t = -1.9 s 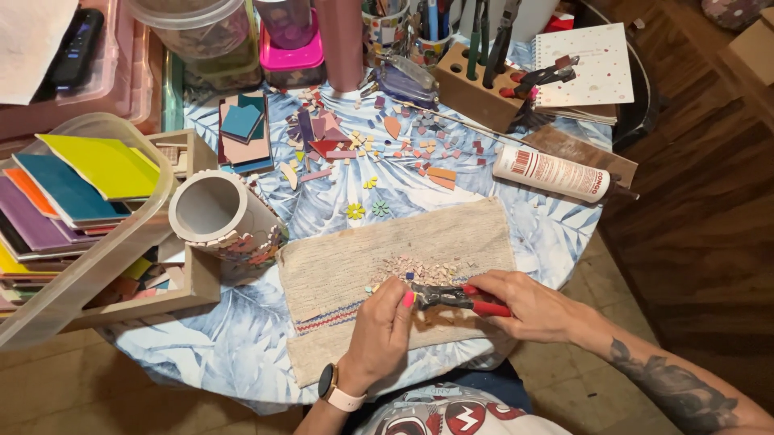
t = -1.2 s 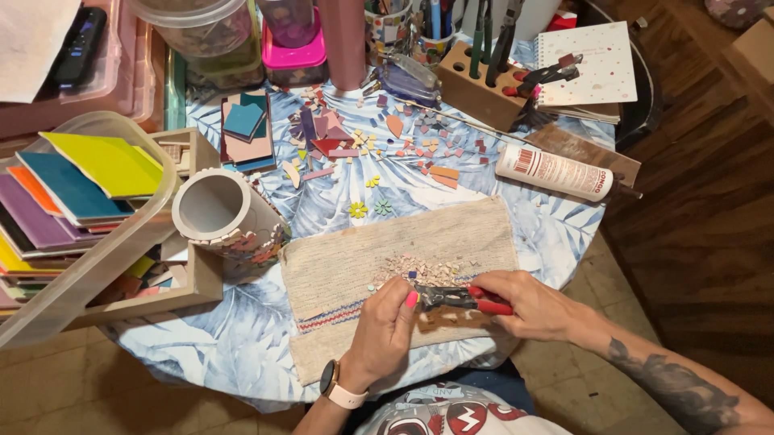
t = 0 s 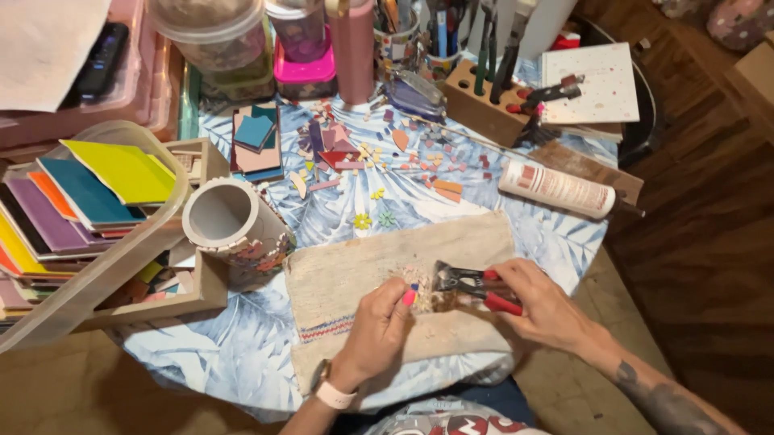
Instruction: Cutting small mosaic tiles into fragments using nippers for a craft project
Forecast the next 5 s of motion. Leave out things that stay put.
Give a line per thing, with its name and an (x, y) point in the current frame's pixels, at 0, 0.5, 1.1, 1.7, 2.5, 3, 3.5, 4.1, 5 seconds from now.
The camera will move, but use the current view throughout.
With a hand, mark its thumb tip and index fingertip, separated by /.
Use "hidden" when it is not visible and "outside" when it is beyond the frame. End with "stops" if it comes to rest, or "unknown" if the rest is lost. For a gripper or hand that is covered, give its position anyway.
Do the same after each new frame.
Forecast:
red-handled tile nippers: (470, 283) (485, 258) (489, 274) (488, 270) (486, 259) (485, 259) (492, 252) (416, 279) (363, 302)
small yellow tile petal: (416, 294) hidden hidden (369, 192) stops
left hand: (409, 292)/(403, 313) (355, 190)/(354, 191) (345, 197)/(353, 187) (347, 199)/(359, 186) (327, 260)/(322, 244) (306, 338)/(302, 323) (305, 327)/(308, 319) (321, 333)/(325, 334) (302, 332)/(301, 316)
right hand: (495, 307)/(486, 276) (498, 276)/(508, 242) (503, 290)/(508, 255) (501, 278)/(510, 251) (495, 271)/(507, 243) (497, 284)/(507, 251) (500, 285)/(512, 246) (436, 302)/(421, 273) (392, 309)/(372, 299)

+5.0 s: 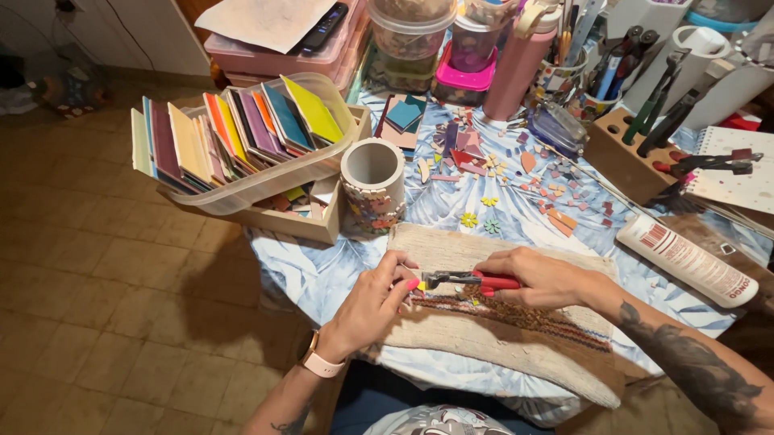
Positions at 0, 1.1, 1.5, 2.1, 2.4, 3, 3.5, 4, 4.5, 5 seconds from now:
red-handled tile nippers: (463, 279) (459, 279) (459, 273) (466, 272) (463, 270) (470, 262) (518, 296) (509, 291) (507, 291) (512, 296)
small yellow tile piece: (422, 285) (419, 285) (417, 278) (422, 276) (419, 275) (455, 288) (494, 303) (497, 304) stops
left hand: (410, 279)/(412, 267) (408, 280)/(412, 269) (404, 272)/(407, 255) (406, 268)/(428, 262) (414, 265)/(432, 257) (401, 279)/(415, 243) (484, 302)/(492, 261) (502, 304)/(519, 307) (485, 293)/(495, 290) (493, 303)/(504, 301)
right hand: (490, 294)/(471, 281) (488, 294)/(469, 280) (488, 291)/(475, 281) (493, 290)/(491, 275) (495, 289)/(487, 271) (486, 285)/(478, 275) (494, 315)/(514, 281) (510, 307)/(520, 282) (497, 314)/(518, 280) (513, 314)/(524, 286)

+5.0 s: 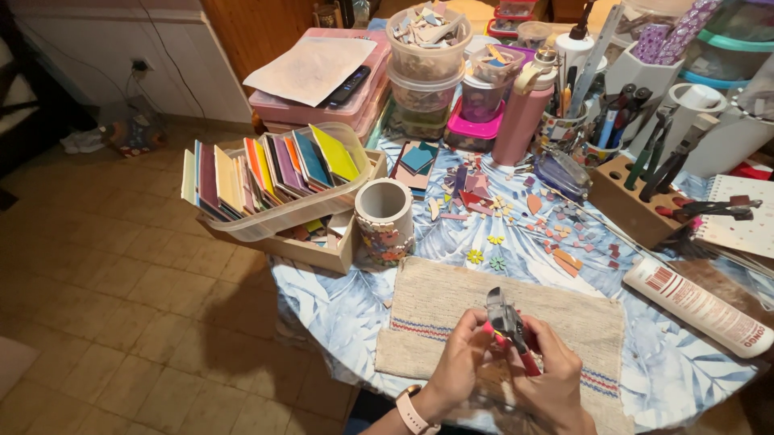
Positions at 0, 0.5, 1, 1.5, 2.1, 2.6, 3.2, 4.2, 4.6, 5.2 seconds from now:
red-handled tile nippers: (509, 327) (503, 339) (502, 352) (523, 333) (519, 341) (519, 341) (526, 348) (555, 334) (556, 336) (539, 351)
small yellow tile piece: (498, 335) (492, 328) (486, 321) (479, 314) (486, 324) (488, 324) (492, 330) (518, 356) (518, 346) (508, 322)
left hand: (490, 333)/(500, 331) (489, 333)/(496, 329) (495, 347)/(491, 359) (474, 309)/(468, 335) (482, 315)/(471, 341) (484, 317)/(472, 342) (489, 323)/(479, 349) (520, 343)/(507, 369) (515, 339)/(502, 364) (502, 318)/(488, 340)
right hand: (511, 345)/(520, 318) (498, 354)/(516, 325) (507, 360)/(512, 333) (537, 360)/(529, 330) (548, 365)/(529, 339) (548, 363)/(532, 340) (549, 364)/(548, 361) (522, 358)/(525, 335) (533, 354)/(533, 335) (555, 378)/(548, 354)

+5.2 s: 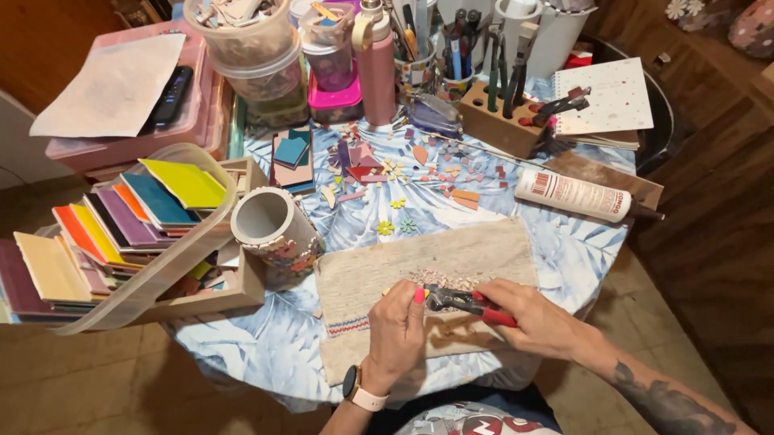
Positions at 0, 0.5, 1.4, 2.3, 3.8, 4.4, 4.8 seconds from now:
small yellow tile piece: (427, 292) (427, 295) (429, 294) (434, 302) (432, 301) (434, 304) (436, 308)
left hand: (419, 293)/(416, 318) (420, 294)/(416, 317) (419, 292)/(419, 313) (428, 297)/(422, 316) (425, 300)/(423, 319) (429, 303)/(428, 321) (430, 308)/(427, 313)
right hand: (487, 320)/(474, 301) (492, 314)/(480, 304) (495, 319)/(480, 299) (504, 323)/(482, 301) (498, 319)/(480, 298) (506, 319)/(491, 310) (505, 324)/(484, 303)

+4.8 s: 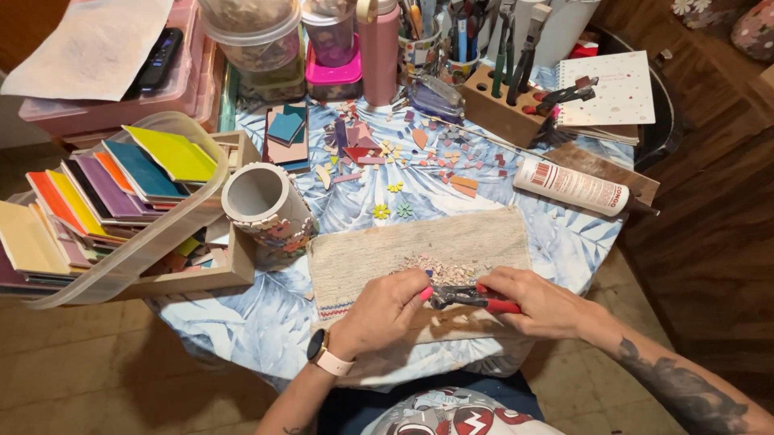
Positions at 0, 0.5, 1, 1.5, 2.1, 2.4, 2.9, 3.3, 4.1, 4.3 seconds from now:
red-handled tile nippers: (468, 297) (466, 293) (467, 295) (468, 298) (477, 298) (474, 300) (474, 299) (475, 303) (484, 277) (485, 274)
right hand: (498, 312)/(478, 290) (493, 307)/(478, 296) (499, 313)/(476, 289) (504, 315)/(482, 300) (505, 314)/(486, 301) (503, 316)/(487, 303) (503, 315)/(493, 307) (504, 316)/(486, 305) (447, 301)/(453, 287) (446, 298)/(451, 287)

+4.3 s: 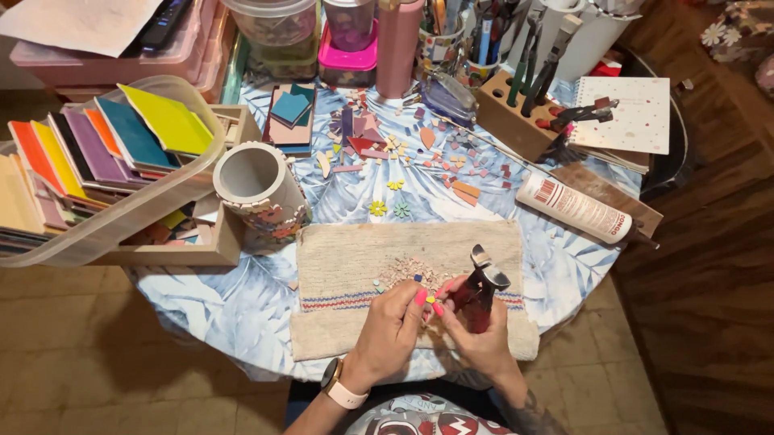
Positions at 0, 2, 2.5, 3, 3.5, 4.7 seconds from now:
red-handled tile nippers: (480, 285) (505, 250) stops
small yellow tile piece: (431, 298) hidden hidden hidden hidden (386, 169)
left hand: (423, 294)/(414, 316) (428, 245)/(428, 240) (410, 231)/(402, 198) (395, 231)/(391, 230) (395, 233)/(395, 236) (386, 218)/(386, 221)
right hand: (437, 304)/(443, 292) (450, 274)/(444, 270) (427, 189)/(420, 192) (390, 162)/(398, 158) (396, 157)/(389, 157) (393, 166)/(386, 166)

